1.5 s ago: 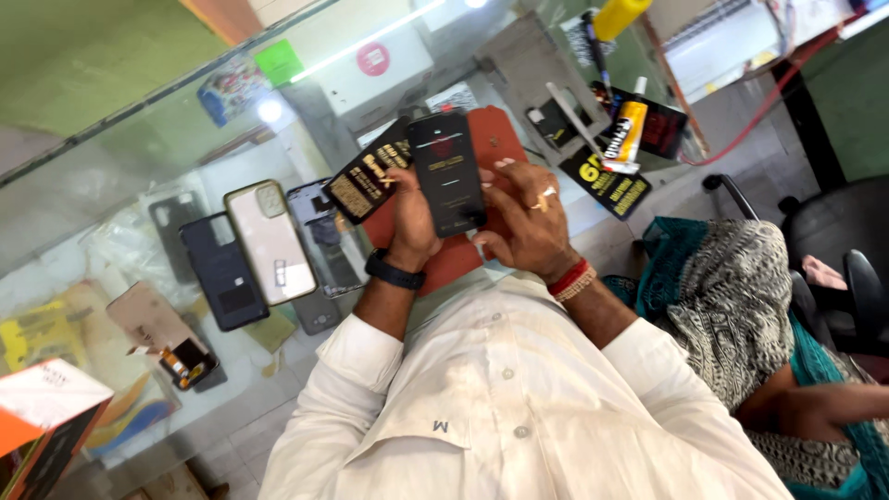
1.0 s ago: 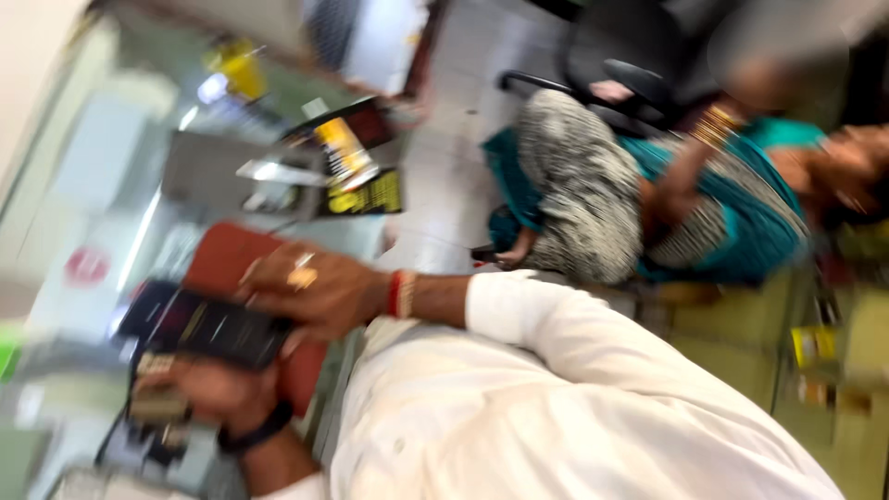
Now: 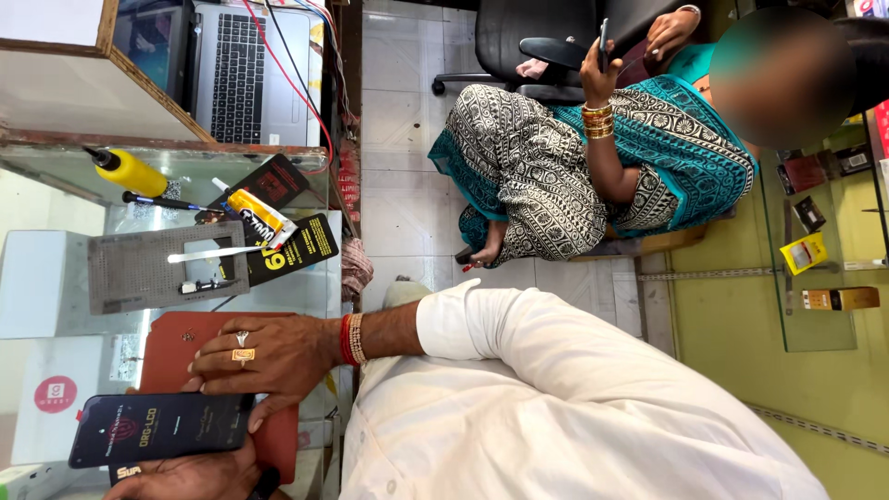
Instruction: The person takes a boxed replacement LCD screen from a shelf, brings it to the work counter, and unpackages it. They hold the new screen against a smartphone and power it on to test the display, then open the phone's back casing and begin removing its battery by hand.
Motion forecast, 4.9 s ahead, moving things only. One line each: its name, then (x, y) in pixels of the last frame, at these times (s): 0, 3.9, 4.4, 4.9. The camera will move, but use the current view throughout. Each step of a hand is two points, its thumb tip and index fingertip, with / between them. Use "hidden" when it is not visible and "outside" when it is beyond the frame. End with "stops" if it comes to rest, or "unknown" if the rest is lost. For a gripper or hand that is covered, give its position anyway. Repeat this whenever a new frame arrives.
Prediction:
smartphone with replacement LCD screen: (161, 428) hidden (203, 404) (164, 394)
right hand: (256, 429)/(201, 390) (577, 230)/(584, 224) (562, 207)/(576, 181) (445, 287)/(433, 263)

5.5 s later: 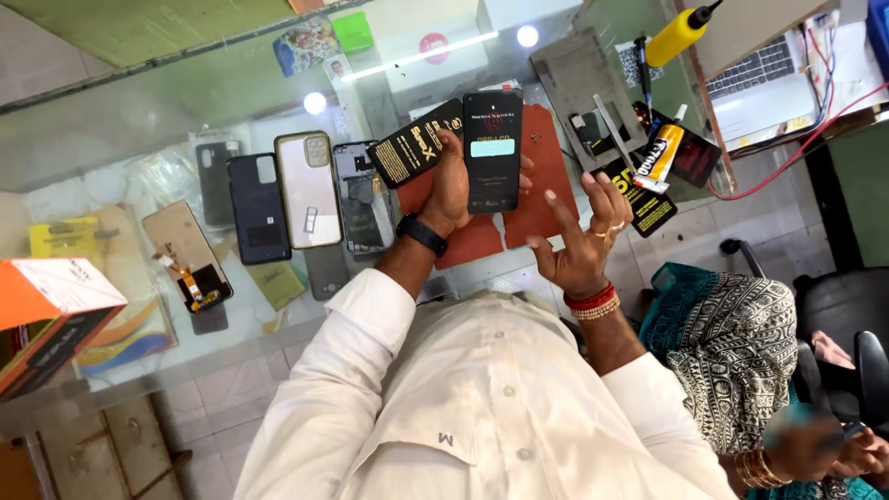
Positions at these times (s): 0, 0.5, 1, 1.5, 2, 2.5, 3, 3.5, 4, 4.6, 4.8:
left hand: (436, 128)/(518, 135) (432, 133)/(503, 130) (426, 139)/(506, 142) (425, 138)/(500, 132) stops
right hand: (524, 234)/(547, 191) (512, 211)/(526, 153) (515, 208)/(527, 151) (512, 207)/(524, 151) (510, 209)/(525, 153) (506, 231)/(516, 170) (509, 224)/(521, 166) stops

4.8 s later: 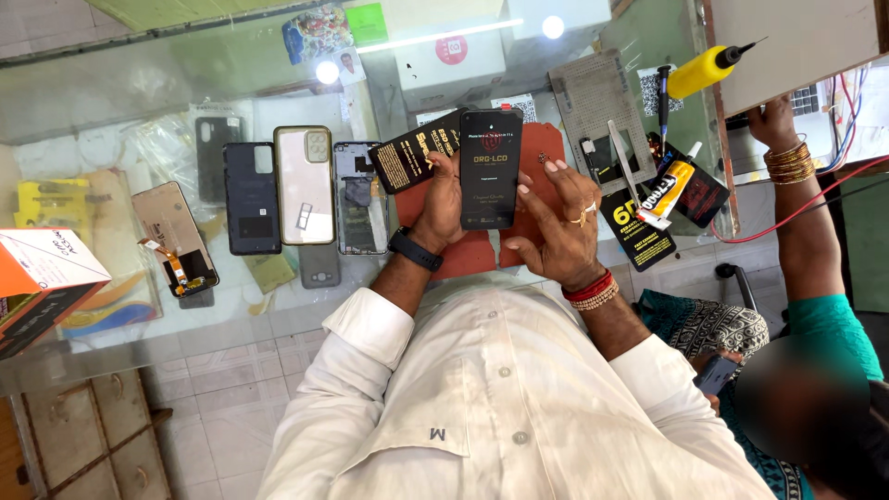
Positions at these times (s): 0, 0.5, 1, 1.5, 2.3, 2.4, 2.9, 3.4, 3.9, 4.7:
right hand: (503, 244)/(523, 189) (506, 238)/(525, 183) (506, 236)/(525, 183) (503, 236)/(523, 184) (505, 234)/(523, 183) (505, 234)/(523, 183) (504, 230)/(522, 181) (507, 229)/(526, 181) stops

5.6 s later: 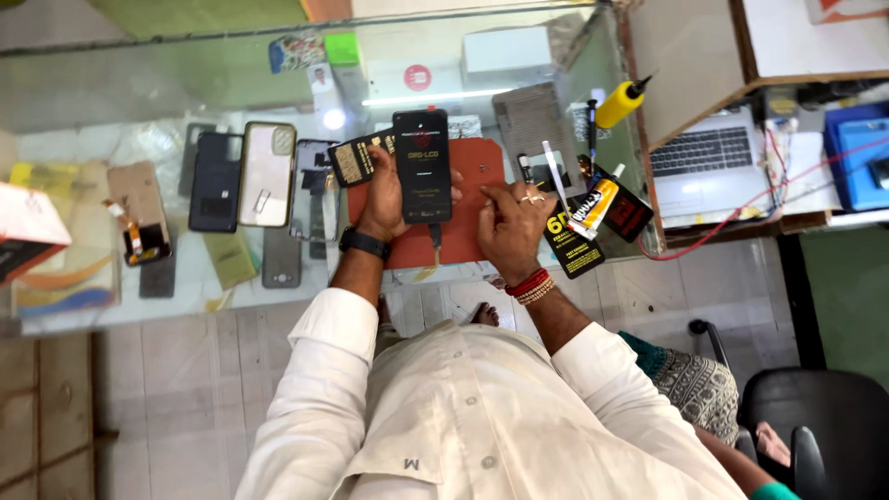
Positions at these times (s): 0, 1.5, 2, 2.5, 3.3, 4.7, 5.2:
right hand: (489, 202)/(484, 191) (451, 231)/(462, 217) (433, 308)/(439, 252) (461, 273)/(490, 219) (477, 230)/(496, 211) (481, 231)/(490, 220) (482, 232)/(492, 221)

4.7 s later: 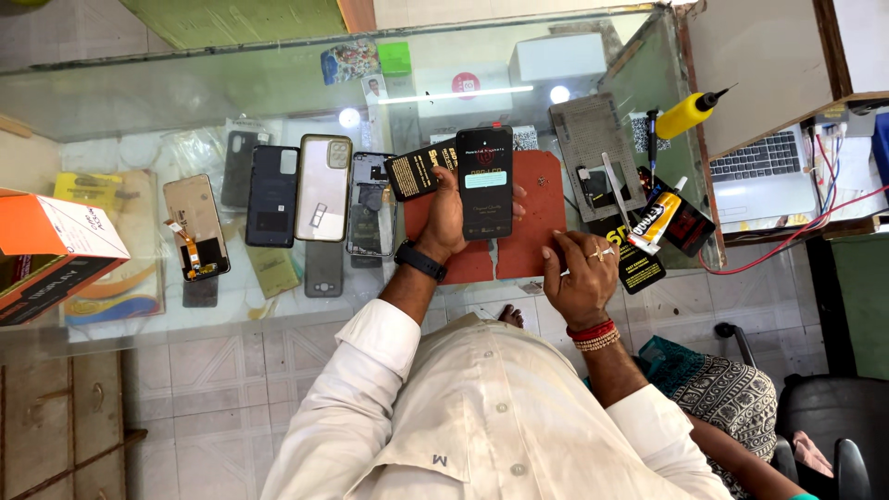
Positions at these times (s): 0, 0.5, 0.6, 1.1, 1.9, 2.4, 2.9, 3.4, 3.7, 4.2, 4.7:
right hand: (545, 245)/(555, 234) (546, 246)/(556, 234) (547, 246)/(558, 235) (512, 255)/(530, 221) (485, 253)/(495, 212) (479, 255)/(488, 208) (486, 252)/(503, 202) (481, 254)/(490, 210) (478, 253)/(487, 208) (484, 252)/(505, 201) (485, 252)/(502, 202)

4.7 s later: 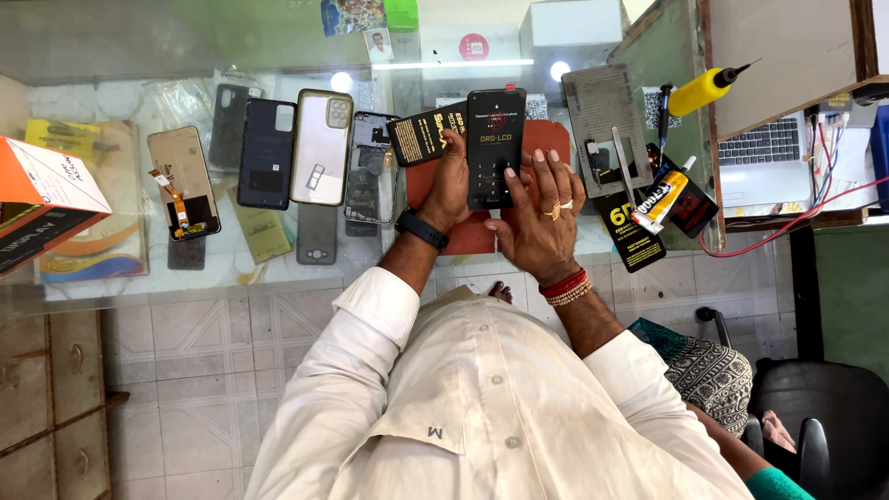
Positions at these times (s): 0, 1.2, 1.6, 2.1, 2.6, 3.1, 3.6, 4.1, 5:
right hand: (487, 221)/(508, 169) (496, 217)/(529, 160) (497, 217)/(532, 160) (497, 218)/(534, 161) (497, 218)/(533, 161) (547, 195)/(565, 159) (542, 195)/(559, 158) stops

